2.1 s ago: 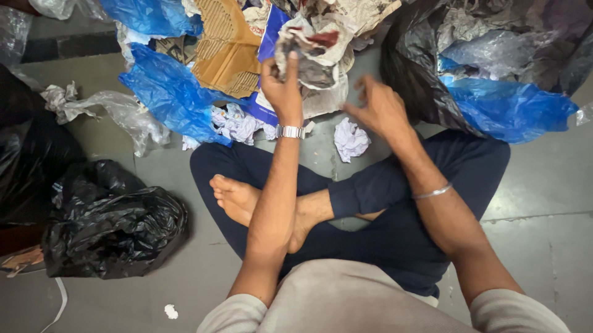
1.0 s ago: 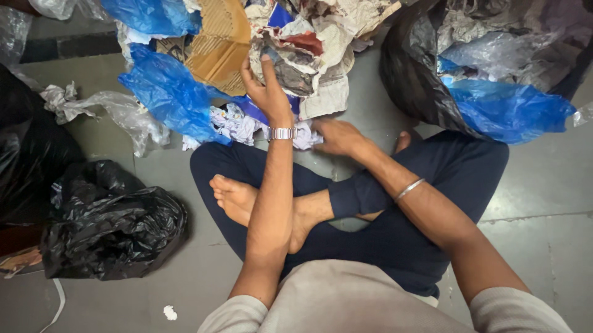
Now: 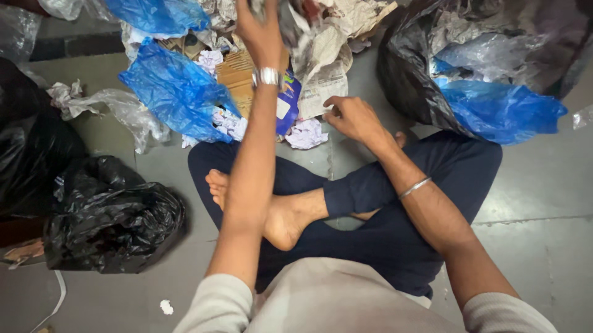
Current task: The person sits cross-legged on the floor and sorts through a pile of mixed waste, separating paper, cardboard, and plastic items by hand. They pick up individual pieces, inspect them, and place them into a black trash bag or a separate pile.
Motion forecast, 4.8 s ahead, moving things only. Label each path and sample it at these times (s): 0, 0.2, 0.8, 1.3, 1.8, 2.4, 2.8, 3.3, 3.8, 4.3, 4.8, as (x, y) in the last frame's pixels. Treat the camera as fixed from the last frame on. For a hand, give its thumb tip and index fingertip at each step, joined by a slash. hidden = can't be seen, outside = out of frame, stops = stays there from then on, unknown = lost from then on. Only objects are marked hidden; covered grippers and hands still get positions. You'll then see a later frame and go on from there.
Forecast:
crumpled newspaper wad: (461, 25) (461, 25) (472, 22) (479, 21) (500, 41) (380, 50) (304, 30) (308, 29) hidden hidden hidden
small crumpled newspaper ball: hidden hidden hidden hidden hidden (469, 28) (469, 28) (469, 28) (456, 36) (465, 28) (383, 67)
left hand: outside outside (345, 42)/outside (352, 52)/(334, 6) (362, 48)/(355, 17) (371, 85)/(368, 50) (295, 25)/(283, 5) (314, 35)/(296, 3) (325, 41)/(311, 12) (328, 41)/(320, 15) (360, 55)/(373, 37)
right hand: (326, 117)/(326, 106) (325, 116)/(325, 105) (473, 28)/(475, 26) (437, 52)/(450, 19) (483, 53)/(502, 57) (373, 73)/(386, 47) (355, 81)/(380, 36) (399, 68)/(401, 56) (438, 59)/(463, 21) (470, 38)/(475, 29) (396, 86)/(396, 90)

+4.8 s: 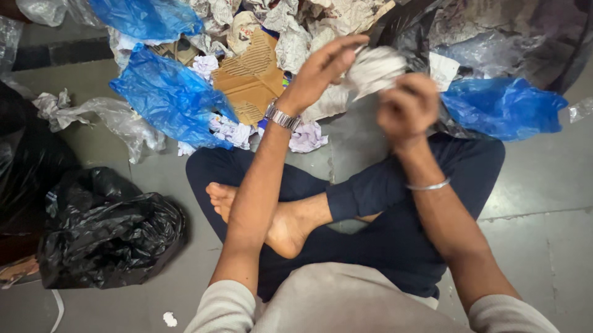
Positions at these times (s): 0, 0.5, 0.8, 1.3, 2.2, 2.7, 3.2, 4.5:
small crumpled newspaper ball: (375, 71) (268, 23) hidden hidden hidden hidden hidden hidden
small blue and white packet: hidden hidden hidden hidden hidden (495, 12) (353, 63) (238, 42)
newspaper sheet with headline: (443, 70) (443, 70) (443, 70) (443, 70) (443, 70) (443, 70) (443, 70) (425, 72)
left hand: (351, 59)/(364, 41) (280, 26)/outside (281, 40)/(264, 13) (291, 37)/(280, 15) (301, 41)/(294, 20) (306, 40)/(300, 20) (356, 73)/(357, 59) (276, 29)/(247, 0)
right hand: (388, 89)/(389, 93) (348, 88)/(345, 73) (349, 88)/(347, 73) (460, 53)/(463, 37) (437, 84)/(437, 86) (460, 42)/(504, 8) (360, 84)/(361, 68) (422, 78)/(420, 69)

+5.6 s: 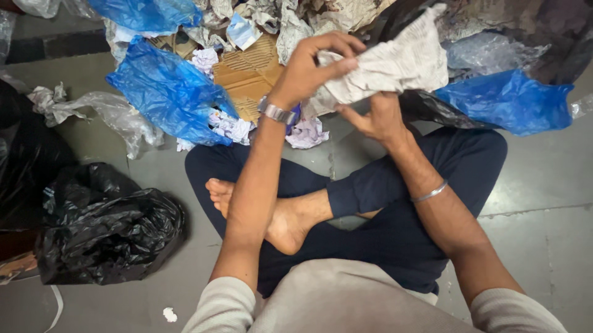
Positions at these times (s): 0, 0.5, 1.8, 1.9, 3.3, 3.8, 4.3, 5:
newspaper sheet with headline: (389, 65) (348, 54) (351, 67) (352, 63) (221, 29) (224, 35) stops
newspaper sheet with colour picture: (477, 17) (477, 17) (477, 17) (477, 17) (477, 17) (477, 17) (456, 15) (404, 67)
left hand: (355, 67)/(353, 62) (323, 83)/(320, 78) (366, 56)/(364, 38) (366, 74)/(362, 32) (260, 26)/(232, 5) (323, 60)/(315, 28) (327, 68)/(324, 41) (354, 84)/(360, 55)
right hand: (341, 108)/(354, 75) (351, 93)/(373, 52) (356, 79)/(349, 80) (369, 71)/(358, 69) (353, 80)/(354, 73) (435, 69)/(432, 44) (409, 51)/(405, 50) (349, 107)/(355, 109)

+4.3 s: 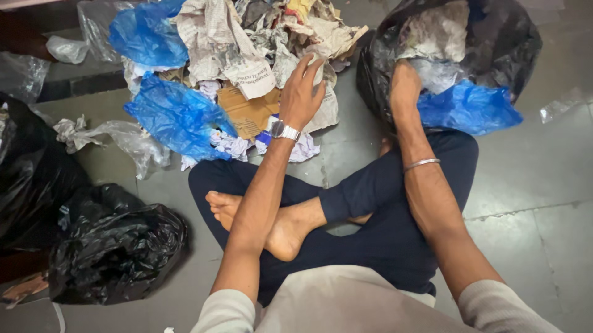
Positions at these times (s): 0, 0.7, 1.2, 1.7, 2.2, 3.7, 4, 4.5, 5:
newspaper sheet with colour picture: (435, 33) (381, 70) (360, 74) (325, 87) (317, 91) (300, 47) (304, 47) stops
clear bubble wrap piece: (439, 74) (439, 74) (439, 74) (439, 74) (439, 74) (439, 74) (420, 74) (431, 38) (368, 69)
left hand: (323, 82)/(320, 59) (346, 95)/(352, 70) (308, 102)/(312, 86) (308, 104)/(311, 80) (317, 72)/(310, 54) (325, 63)/(308, 39) (312, 62)/(292, 35) (312, 62)/(298, 38) (359, 94)/(359, 72)
right hand: (400, 69)/(397, 69) (342, 116)/(348, 117) (368, 100)/(377, 79) (344, 110)/(344, 98) (319, 122)/(328, 101) (393, 74)/(389, 67) (414, 85)/(430, 62) (444, 54)/(451, 49) (381, 86)/(387, 83)

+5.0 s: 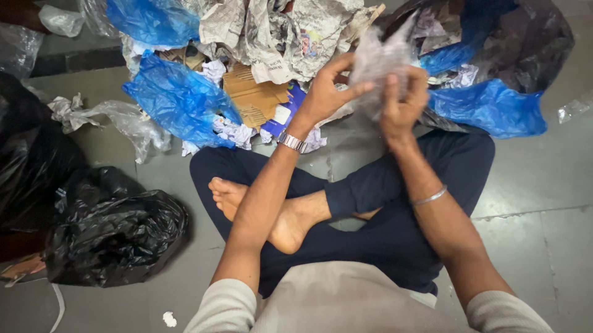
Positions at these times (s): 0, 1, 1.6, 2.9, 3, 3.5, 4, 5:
clear bubble wrap piece: (383, 60) (351, 73) (215, 29) (209, 39) stops
translucent white plastic bag: hidden hidden hidden (440, 21) (451, 26) (357, 47) (365, 49) (338, 46)
left hand: (368, 85)/(368, 61) (329, 67)/(333, 47) (238, 33)/(201, 6) (302, 40)/(280, 11) (309, 41)/(290, 10) (347, 71)/(346, 54) (314, 36)/(320, 39) (337, 62)/(340, 49)
right hand: (391, 77)/(397, 74) (379, 78)/(380, 72) (354, 86)/(357, 62) (446, 30)/(454, 27) (464, 17)/(471, 18) (363, 75)/(375, 63) (385, 57)/(376, 50) (340, 84)/(352, 45)

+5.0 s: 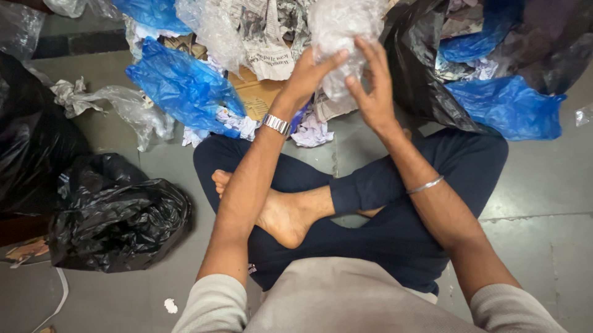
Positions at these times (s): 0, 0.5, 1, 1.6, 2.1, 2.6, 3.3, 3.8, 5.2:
translucent white plastic bag: (344, 42) (248, 28) (203, 22) stops
crumpled newspaper scrap: hidden hidden hidden hidden (434, 58) (451, 42) (397, 66) (297, 23) hidden
left hand: (343, 58)/(347, 44) (238, 3)/outside (233, 17)/(190, 1) (235, 9)/outside (293, 22)/outside (304, 28)/outside (379, 90)/(390, 59) (307, 33)/(304, 19) unknown
right hand: (345, 81)/(359, 40) (358, 74)/(393, 34) (366, 66)/(400, 29) (438, 70)/(449, 40) (427, 70)/(426, 70) (446, 45)/(464, 16) (403, 72)/(409, 55) (376, 72)/(381, 59) (344, 92)/(359, 45)

